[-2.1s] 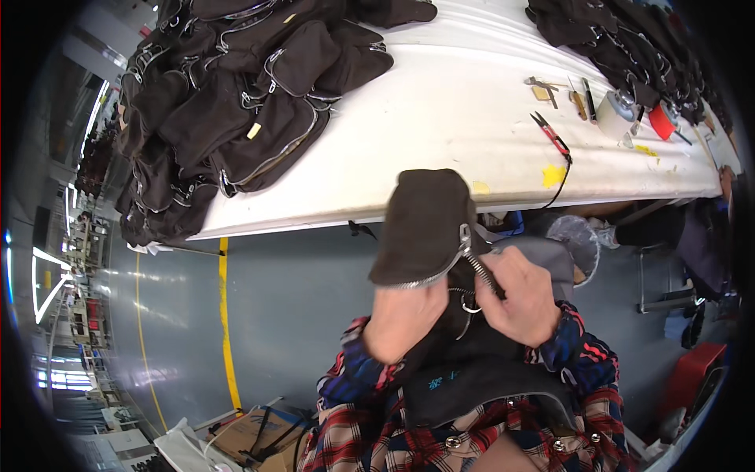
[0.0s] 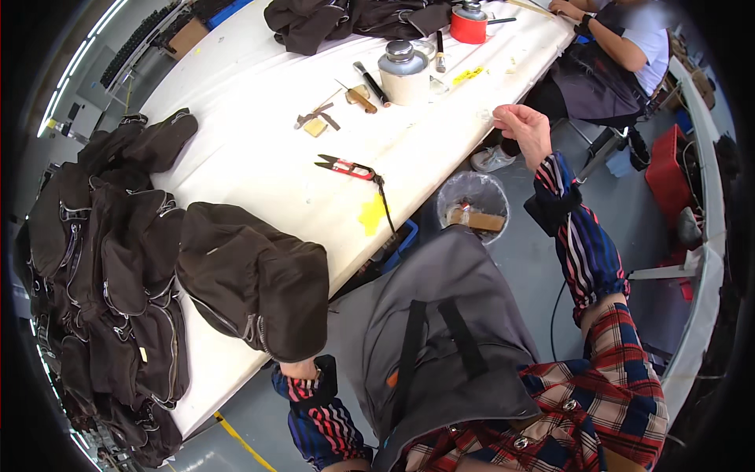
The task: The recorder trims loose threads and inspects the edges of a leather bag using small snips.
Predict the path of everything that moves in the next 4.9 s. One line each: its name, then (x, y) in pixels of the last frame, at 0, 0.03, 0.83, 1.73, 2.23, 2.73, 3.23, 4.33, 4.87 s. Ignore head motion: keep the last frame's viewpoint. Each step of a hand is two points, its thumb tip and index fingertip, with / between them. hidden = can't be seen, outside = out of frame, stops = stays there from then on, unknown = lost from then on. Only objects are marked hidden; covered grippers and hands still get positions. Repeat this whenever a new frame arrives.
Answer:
dark brown zippered bag: (254, 277) (254, 276) (250, 281) (286, 277) (297, 304) (277, 302) (267, 304) (253, 317) (253, 309)
left hand: (273, 327)/(272, 294) (276, 326)/(275, 293) (286, 308)/(252, 296) (312, 340)/(299, 326) (346, 335)/(359, 324) (300, 357)/(342, 339) (341, 342)/(350, 346) (259, 353)/(284, 352) (266, 349)/(279, 353)
right hand: (503, 111)/(496, 112) (505, 109)/(499, 110) (487, 112)/(486, 108) (284, 249)/(327, 246) (299, 272)/(330, 276) (316, 269)/(337, 268) (309, 315)/(326, 307) (297, 328)/(302, 318) (273, 329)/(283, 328)

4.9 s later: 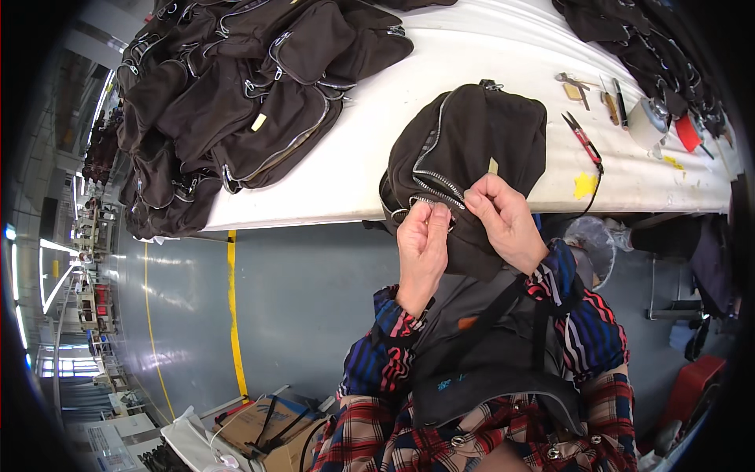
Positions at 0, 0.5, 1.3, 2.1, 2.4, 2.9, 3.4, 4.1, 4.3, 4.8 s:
dark brown zippered bag: (466, 165) (431, 137) (471, 154) stops
red-handled thread snips: (583, 139) (583, 139) (578, 135) (575, 216) (570, 210) (569, 210) (564, 217) (571, 211) stops
left hand: (443, 206)/(451, 218) (491, 175)/(489, 186) (541, 192)/(533, 203) (542, 184)/(533, 194) (540, 184)/(534, 195) (543, 186)/(531, 194) (542, 188)/(536, 197) stops
right hand: (468, 196)/(471, 202) (499, 167)/(477, 173) (589, 152)/(586, 140) (578, 224)/(586, 219) (574, 220)/(583, 216) (573, 221)/(583, 217) (568, 228)/(578, 223) (574, 224)/(586, 221) stops

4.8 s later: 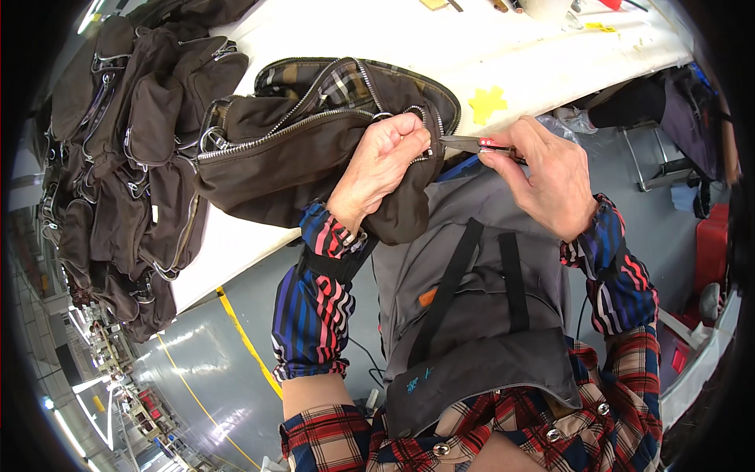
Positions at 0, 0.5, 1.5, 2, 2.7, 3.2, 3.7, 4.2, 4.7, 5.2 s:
red-handled thread snips: (479, 144) (477, 146) (478, 148) (481, 148) (479, 152) (474, 152) (484, 138) (501, 130) (449, 146) (498, 128)
right hand: (493, 156)/(505, 143) (490, 156)/(505, 147) (489, 159)/(504, 148) (491, 162)/(507, 151) (490, 167)/(508, 157) (487, 160)/(503, 152) (467, 155)/(475, 137) (489, 131)/(488, 134) (447, 156)/(451, 143) (485, 138)/(481, 142)

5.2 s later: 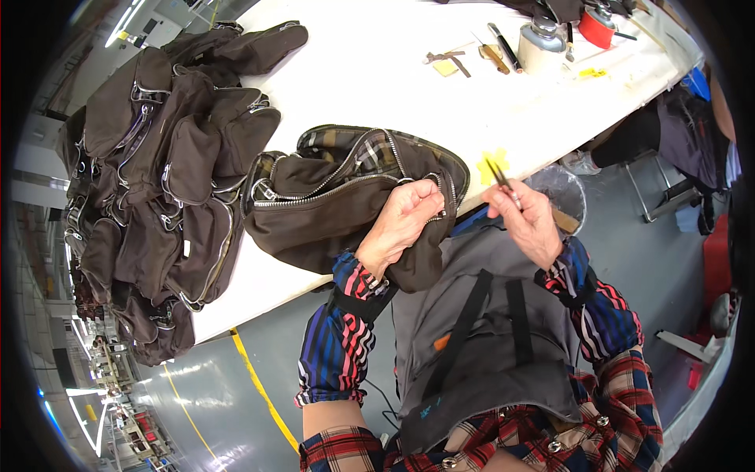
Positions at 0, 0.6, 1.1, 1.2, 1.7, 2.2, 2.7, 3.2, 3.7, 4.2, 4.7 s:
red-handled thread snips: (505, 185) (495, 217) (485, 217) (481, 218) (477, 216) (478, 213) (491, 198) (486, 213) (484, 211) (485, 210) (493, 195)
right hand: (494, 196)/(490, 198) (487, 225)/(490, 229) (485, 230)/(490, 214) (482, 230)/(487, 215) (480, 227)/(485, 216) (484, 225)/(488, 212) (491, 213)/(496, 207) (489, 223)/(493, 209) (491, 225)/(496, 210) (493, 220)/(499, 209) (497, 210)/(489, 218)

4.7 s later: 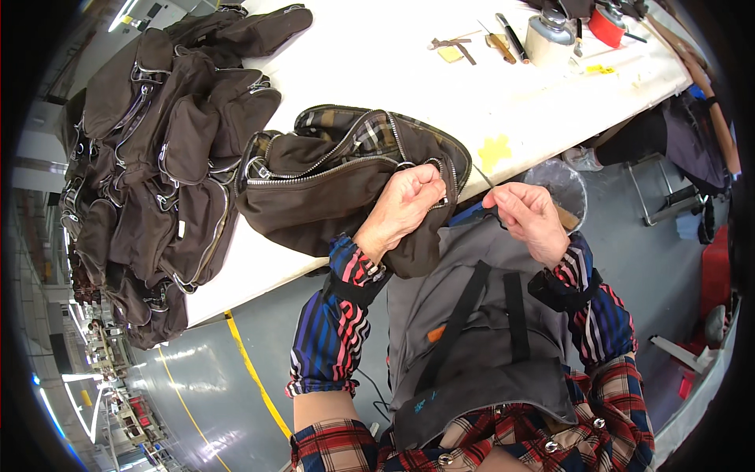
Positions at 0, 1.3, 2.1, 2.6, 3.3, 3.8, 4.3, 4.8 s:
red-handled thread snips: (490, 185) (477, 200) (490, 207) (476, 208) (475, 205) (478, 200) (477, 196) (472, 204)
left hand: (448, 185)/(435, 200) (444, 186)/(438, 202) (446, 206)/(437, 208) (443, 205)/(439, 206) (447, 202)/(440, 203) (442, 196)/(442, 196) stops
right hand: (493, 200)/(485, 209) (482, 211)/(487, 199) (493, 219)/(498, 207) (484, 221)/(490, 211) (483, 216)/(489, 207) (482, 214)/(487, 199) (484, 207)/(489, 203) (477, 215)/(484, 207)

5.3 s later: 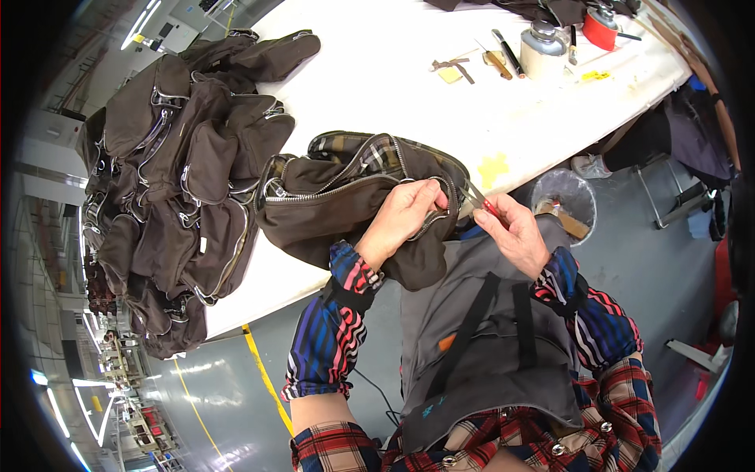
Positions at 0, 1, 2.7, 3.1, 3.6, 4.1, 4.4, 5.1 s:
dark brown zippered bag: (360, 204) (346, 199) (345, 192) stops
red-handled thread snips: (484, 203) (472, 181) (471, 188) (482, 174) (494, 159) (485, 205) (472, 205) (493, 179)
left hand: (438, 185)/(442, 205) (427, 206)/(417, 198) (444, 204)/(447, 200) (448, 213)/(450, 199) (453, 213)/(456, 199) (448, 209)/(450, 201) stops
right hand: (479, 212)/(480, 214) (459, 191)/(455, 197) (459, 203)/(466, 189) (463, 193)/(468, 193) (477, 173)/(483, 186) (482, 216)/(483, 213) (471, 213)/(480, 214) (488, 193)/(488, 205)

